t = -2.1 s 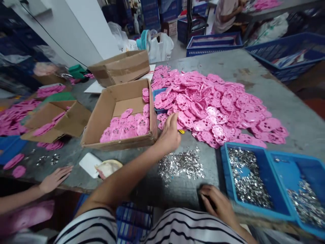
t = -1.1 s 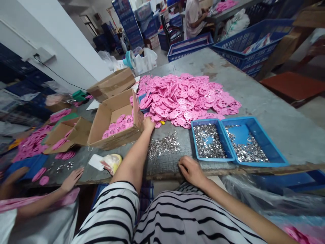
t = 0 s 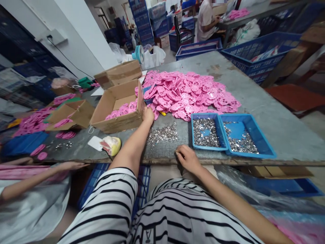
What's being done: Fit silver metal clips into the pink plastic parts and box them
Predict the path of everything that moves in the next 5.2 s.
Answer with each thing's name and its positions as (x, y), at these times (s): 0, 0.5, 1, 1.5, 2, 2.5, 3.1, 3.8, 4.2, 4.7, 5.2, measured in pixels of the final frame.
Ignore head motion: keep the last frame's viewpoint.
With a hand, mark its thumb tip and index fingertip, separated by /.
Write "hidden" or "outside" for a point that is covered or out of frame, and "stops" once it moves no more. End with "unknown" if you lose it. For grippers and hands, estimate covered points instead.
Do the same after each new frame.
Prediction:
pink plastic part: hidden (158, 145) (159, 142) (163, 141) (162, 141) (164, 133) (166, 129) (165, 128) (163, 127) (167, 129) (170, 130)
left hand: (151, 111)/(153, 110) (151, 136)/(157, 136) (160, 137)/(164, 138) (165, 139)/(171, 141) (162, 138)/(168, 140) (172, 137)/(167, 134) (174, 132)/(169, 129) (173, 131)/(168, 129) (172, 129)/(167, 129) (166, 126)/(171, 126) (174, 134)/(171, 124)
right hand: (178, 153)/(177, 156) (164, 147)/(165, 140) (167, 141)/(170, 149) (179, 134)/(177, 133) (179, 133)/(178, 135) (176, 132)/(177, 133) (172, 131)/(175, 131) (173, 130)/(175, 130) (172, 132)/(174, 132) (176, 128)/(178, 131) (175, 129)/(178, 132)

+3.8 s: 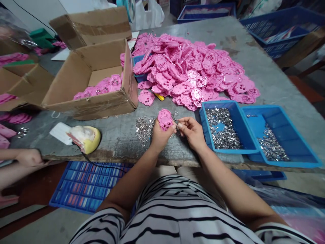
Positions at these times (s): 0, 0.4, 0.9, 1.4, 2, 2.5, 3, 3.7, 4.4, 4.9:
pink plastic part: (165, 119) (162, 118) (168, 121) (173, 124) (175, 124) (175, 124) (175, 125) (161, 122) (164, 126) (176, 133)
left hand: (176, 125)/(169, 120) (176, 123)/(168, 121) (167, 117)/(174, 118) (179, 131)/(174, 114) (183, 132)/(175, 118) (183, 132)/(176, 118) (183, 132)/(177, 119) (165, 125)/(161, 112) (167, 124)/(169, 121) (178, 140)/(179, 128)
right hand: (176, 124)/(178, 122) (175, 127)/(177, 126) (182, 121)/(183, 124) (180, 122)/(182, 126) (179, 123)/(182, 128) (179, 123)/(182, 128) (178, 123)/(181, 128) (183, 124)/(182, 120) (182, 125)/(177, 123) (219, 131)/(216, 132)

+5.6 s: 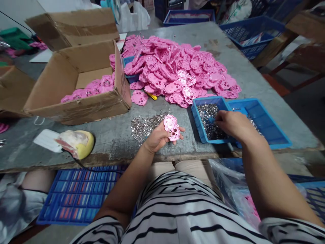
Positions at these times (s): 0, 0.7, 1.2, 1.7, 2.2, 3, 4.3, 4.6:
pink plastic part: (172, 127) (172, 127) (157, 120) (155, 118) (153, 120) (158, 120) (162, 122) (162, 123)
small silver metal clip: hidden (214, 116) (169, 117) (167, 116) (164, 121) (167, 119) (166, 125) (166, 125)
left hand: (174, 135)/(175, 123) (175, 134)/(175, 122) (168, 123)/(160, 116) (167, 117)/(157, 116) (166, 120)/(156, 116) (156, 115)/(159, 116) (145, 115)/(163, 113) (145, 115)/(163, 112)
right hand: (217, 122)/(215, 123) (214, 116)/(212, 115) (168, 117)/(170, 120) (166, 115)/(167, 116) (164, 120)/(164, 120) (167, 119)/(170, 123) (165, 122)/(168, 126) (166, 123)/(168, 127)

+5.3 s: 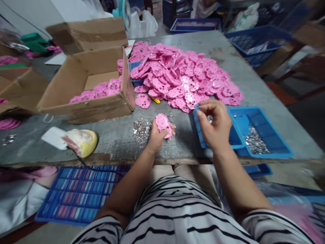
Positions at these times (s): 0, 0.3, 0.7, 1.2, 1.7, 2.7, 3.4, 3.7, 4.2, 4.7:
pink plastic part: (164, 125) (165, 128) (166, 129) (175, 135) (171, 137) (172, 137) (172, 137) (173, 137) (170, 143) (168, 142)
blue tray full of metal clips: (216, 127) (216, 127) (216, 127) (216, 127) (216, 127) (216, 127) (216, 127) (216, 127) (198, 129) (197, 128)
blue tray partly filled with metal clips: (257, 132) (257, 132) (257, 132) (257, 132) (257, 132) (257, 132) (257, 132) (257, 132) (238, 131) (235, 131)
small silver metal clip: hidden hidden hidden (188, 141) (185, 145) (180, 142) (180, 141) hidden hidden hidden
left hand: (171, 127)/(164, 117) (174, 133)/(167, 117) (174, 134)/(168, 118) (186, 142)/(175, 128) (185, 144)/(174, 134) (151, 138)/(172, 121) unknown
right hand: (197, 112)/(197, 112) (210, 130)/(211, 131) (210, 125)/(211, 126) (188, 140)/(189, 137) (184, 147)/(187, 145) (179, 141)/(183, 145) (179, 140)/(182, 143) (218, 124)/(220, 120) (220, 129)/(218, 130) (221, 129)/(218, 131)

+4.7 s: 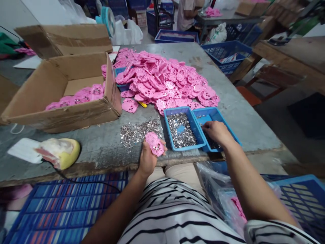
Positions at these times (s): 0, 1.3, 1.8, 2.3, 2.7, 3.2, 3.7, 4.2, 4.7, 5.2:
small silver metal clip: hidden (169, 148) (167, 149) (170, 146) (169, 146) (168, 144) (165, 143) (165, 144) (163, 144) (162, 146)
left hand: (146, 141)/(156, 133) (168, 148)/(157, 141) (167, 147)/(158, 139) (168, 146)/(160, 136) (168, 146)/(160, 141) (167, 147)/(159, 140) (168, 146)/(159, 141) (169, 147)/(160, 141) (169, 147)/(160, 141) (164, 145)/(156, 136)
right hand: (203, 128)/(200, 130) (169, 146)/(164, 142) (168, 148)/(163, 143) (171, 146)/(167, 143) (171, 144)/(171, 147) (169, 144)/(167, 146) (169, 143)/(166, 147) (172, 147)/(164, 148) (171, 145)/(162, 146) (164, 146)/(167, 147)

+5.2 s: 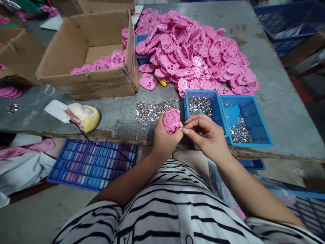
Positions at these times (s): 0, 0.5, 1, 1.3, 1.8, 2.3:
pink plastic part: (172, 121) (180, 127) stops
left hand: (182, 128)/(175, 117) (180, 125)/(182, 112) (183, 127)/(185, 111) (183, 126)/(185, 111) (183, 126)/(187, 113) (185, 126)/(187, 114)
right hand: (184, 128)/(186, 131) (188, 125)/(189, 131) (188, 128)/(191, 134) (189, 128)/(193, 135) (187, 128)/(190, 134) (187, 128)/(189, 134)

